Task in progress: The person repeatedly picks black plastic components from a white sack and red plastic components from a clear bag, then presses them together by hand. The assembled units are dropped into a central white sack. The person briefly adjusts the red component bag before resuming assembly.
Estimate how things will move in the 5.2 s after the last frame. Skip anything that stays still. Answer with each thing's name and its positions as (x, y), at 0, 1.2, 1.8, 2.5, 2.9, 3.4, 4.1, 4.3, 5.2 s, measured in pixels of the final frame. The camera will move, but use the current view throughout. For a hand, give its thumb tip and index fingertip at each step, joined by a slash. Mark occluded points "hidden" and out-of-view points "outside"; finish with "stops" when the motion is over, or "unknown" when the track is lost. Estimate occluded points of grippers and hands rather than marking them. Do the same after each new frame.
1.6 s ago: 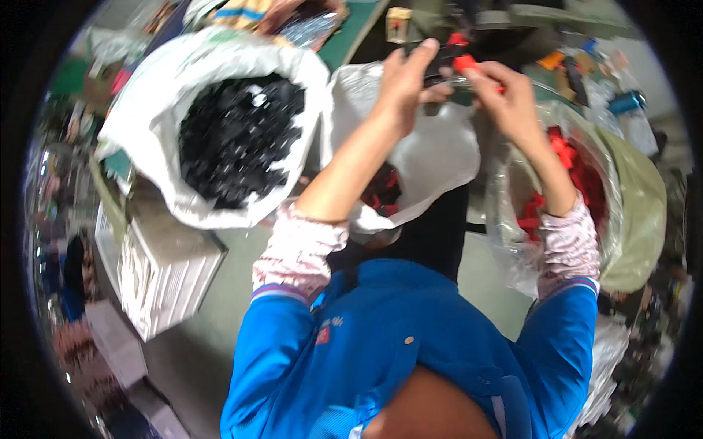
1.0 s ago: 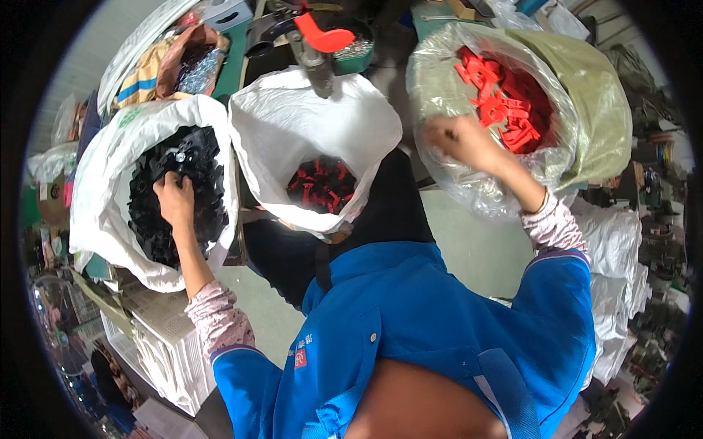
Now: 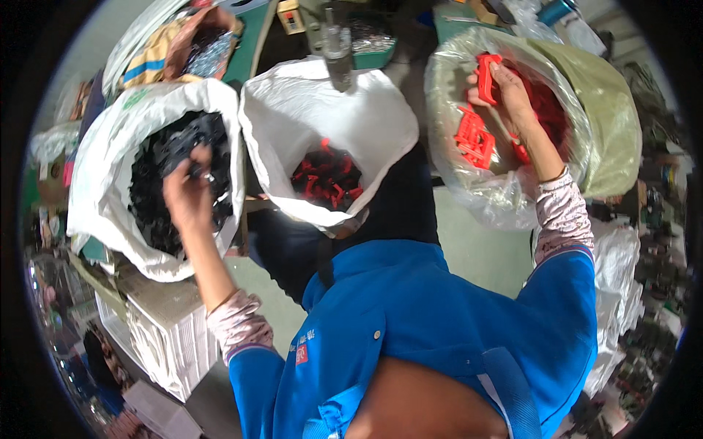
black plastic component: (185, 151) (338, 40) (300, 13) hidden hidden hidden hidden hidden hidden
red plastic lever: (487, 78) (372, 24) (366, 8) hidden hidden hidden hidden hidden hidden
black plastic component: hidden hidden hidden (322, 89) (322, 74) (330, 34) (290, 22) (290, 22) hidden
red plastic lever: hidden hidden hidden (378, 60) (357, 57) (371, 23) (340, 17) (340, 17) hidden
black plastic component: hidden hidden hidden hidden hidden hidden hidden (145, 188) (324, 88)
left hand: (189, 162)/(192, 151) (297, 34)/(318, 41) (227, 159)/(225, 149) (306, 82)/(314, 75) (312, 66)/(320, 60) (312, 17)/(331, 29) (167, 181)/(154, 174) (148, 189)/(145, 186) (315, 78)/(325, 72)
right hand: (486, 67)/(474, 68) (359, 33)/(359, 40) (497, 84)/(496, 76) (389, 67)/(383, 69) (353, 72)/(343, 58) (357, 30)/(362, 34) (464, 137)/(459, 129) (524, 136)/(520, 125) (358, 66)/(350, 73)

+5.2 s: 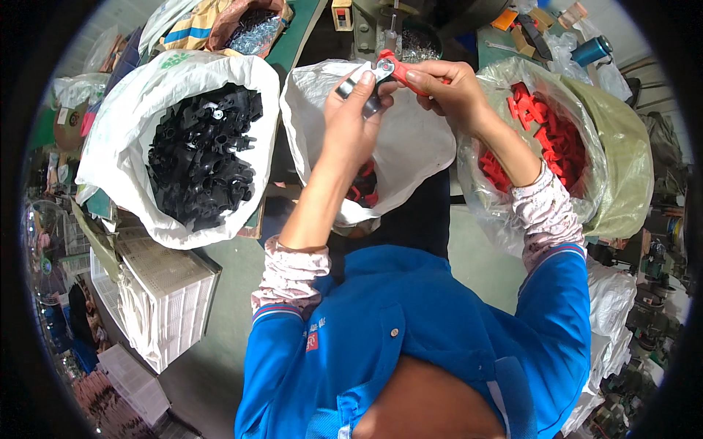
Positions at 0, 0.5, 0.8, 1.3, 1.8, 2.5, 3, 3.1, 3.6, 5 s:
black plastic component: (367, 88) (374, 37) (385, 40) (371, 40) (371, 40) hidden hidden hidden hidden hidden
red plastic lever: (406, 75) (416, 26) (417, 34) (428, 41) (428, 41) hidden hidden hidden hidden hidden
black plastic component: hidden hidden hidden hidden (209, 145) (369, 94) (366, 82) (370, 73) (374, 31) hidden
red plastic lever: hidden hidden hidden hidden hidden (439, 87) (405, 69) (402, 62) (417, 22) hidden
left hand: (366, 76)/(375, 72) (367, 22)/(380, 24) (368, 18)/(384, 30) (226, 176)/(231, 152) (209, 145)/(205, 135) (364, 101)/(370, 84) (372, 70)/(381, 68) (370, 64)/(379, 61) (372, 17)/(381, 20) (244, 119)/(252, 113)
right hand: (409, 73)/(399, 78) (417, 36)/(415, 20) (412, 38)/(413, 45) (529, 86)/(517, 88) (519, 149)/(525, 138) (448, 91)/(435, 87) (409, 77)/(396, 67) (407, 67)/(394, 61) (415, 35)/(416, 23) (532, 136)/(533, 126)

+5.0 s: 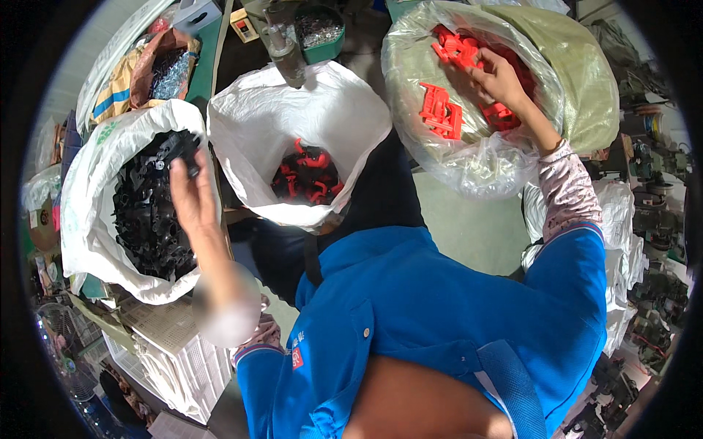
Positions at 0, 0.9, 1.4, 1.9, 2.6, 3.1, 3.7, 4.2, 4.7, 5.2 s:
black plastic component: (186, 154) (272, 60) (273, 39) (268, 34) hidden hidden hidden hidden hidden hidden
red plastic lever: (472, 59) (308, 33) (305, 19) (324, 18) hidden hidden hidden hidden hidden hidden
black plastic component: hidden hidden hidden hidden (161, 163) (268, 98) (237, 39) (238, 58) (238, 58) hidden
red plastic lever: hidden hidden hidden hidden (469, 68) (304, 70) (262, 14) (274, 37) (274, 37) hidden
black plastic component: hidden hidden hidden hidden hidden hidden hidden hidden (165, 197) (270, 111)
left hand: (179, 165)/(185, 155) (247, 52)/(262, 41) (246, 27)/(267, 32) (175, 212)/(164, 195) (159, 188)/(155, 178) (281, 82)/(289, 75) (247, 22)/(264, 25) (189, 168)/(174, 167) (177, 198)/(158, 199) (246, 112)/(255, 99)
right hand: (467, 73)/(465, 63) (295, 41)/(285, 30) (291, 29)/(297, 32) (433, 56)/(426, 56) (462, 80)/(470, 75) (322, 80)/(312, 74) (289, 24)/(294, 17) (401, 19)/(395, 18) (499, 90)/(492, 83) (379, 56)/(388, 56)

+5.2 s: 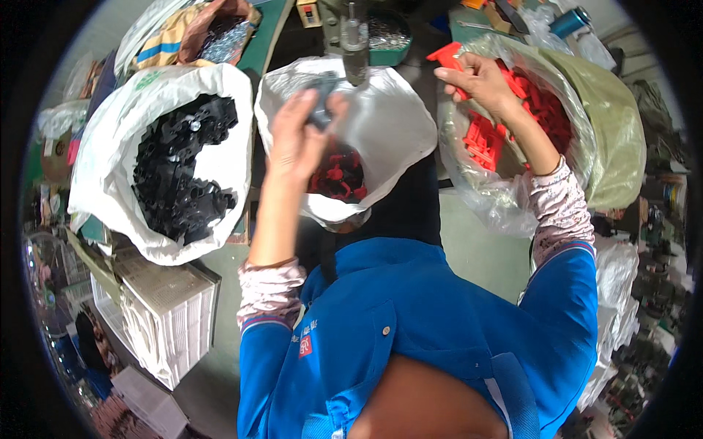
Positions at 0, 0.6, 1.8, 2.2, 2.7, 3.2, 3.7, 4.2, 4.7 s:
black plastic component: (320, 101) (340, 67) (323, 32) hidden hidden hidden hidden hidden hidden
red plastic lever: (450, 66) (383, 54) (360, 22) hidden hidden hidden hidden hidden hidden
black plastic component: hidden hidden hidden (168, 197) (311, 101) (333, 75) (332, 59) (338, 36) (328, 29)
red plastic lever: hidden hidden hidden (527, 109) (398, 77) (370, 53) (376, 48) (370, 21) (389, 24)
left hand: (305, 96)/(315, 85) (325, 52)/(341, 47) (195, 195)/(187, 186) (166, 212)/(166, 199) (298, 107)/(305, 94) (321, 67)/(335, 66) (325, 51)/(323, 48) (315, 22)/(338, 28) (213, 219)/(212, 188)
right hand: (441, 76)/(449, 78) (374, 60)/(363, 52) (528, 92)/(528, 93) (518, 115)/(520, 108) (413, 78)/(401, 76) (376, 56)/(369, 64) (368, 51)/(362, 44) (371, 23)/(376, 33) (456, 91)/(444, 99)

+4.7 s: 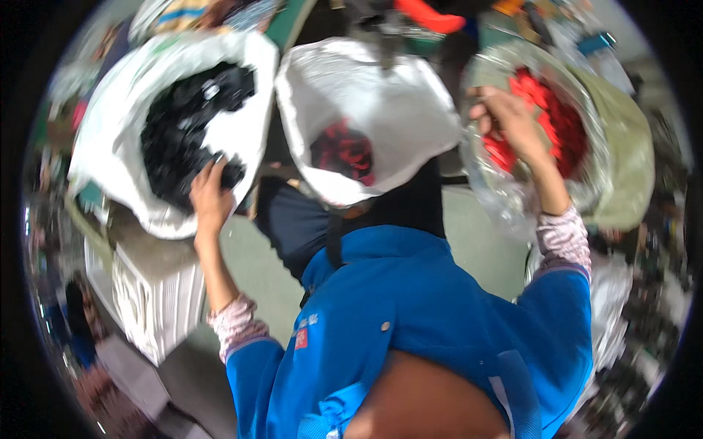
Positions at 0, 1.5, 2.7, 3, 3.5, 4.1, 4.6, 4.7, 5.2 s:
black plastic component: (227, 173) (376, 23) (355, 3) hidden hidden hidden hidden hidden hidden
black plastic component: hidden hidden (208, 158) (270, 107) (372, 70) (379, 15) (369, 14) stops
red plastic lever: hidden hidden hidden (525, 91) (411, 59) (418, 6) (417, 23) stops
left hand: (219, 189)/(223, 157) (362, 4)/(382, 4) (221, 159)/(209, 152) (265, 108)/(274, 96) (377, 58)/(384, 55) outside/(390, 3) (219, 154)/(213, 130) (212, 168)/(212, 144) (193, 123)/(184, 118)
right hand: (487, 91)/(472, 97) (420, 17)/(417, 2) (524, 113)/(522, 104) (518, 110)/(514, 99) (418, 67)/(404, 60) (415, 11)/(415, 18) (524, 88)/(516, 89) (536, 112)/(532, 114) (530, 119)/(537, 120)

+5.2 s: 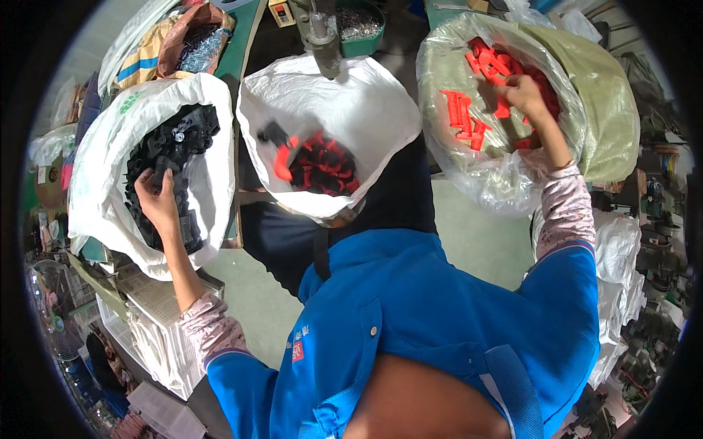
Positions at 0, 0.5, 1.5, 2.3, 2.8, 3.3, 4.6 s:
black plastic component: (160, 176) (315, 83) (306, 25) (306, 25) hidden hidden hidden
red plastic lever: (505, 97) (358, 57) (363, 18) (363, 18) hidden hidden hidden
black plastic component: hidden hidden hidden (216, 154) (340, 90) (312, 79) (298, 28)
red plastic lever: hidden hidden hidden (475, 123) (456, 83) (338, 52) (330, 9)
left hand: (168, 173)/(158, 169) (305, 76)/(312, 68) (245, 124)/(234, 118) (206, 155)/(208, 141) (331, 83)/(343, 77) (308, 71)/(320, 65) (290, 13)/(301, 22)
right hand: (493, 88)/(502, 88) (369, 57)/(360, 61) (394, 8)/(380, 6) (467, 122)/(473, 119) (467, 78)/(457, 74) (353, 60)/(341, 54) (332, 13)/(338, 21)

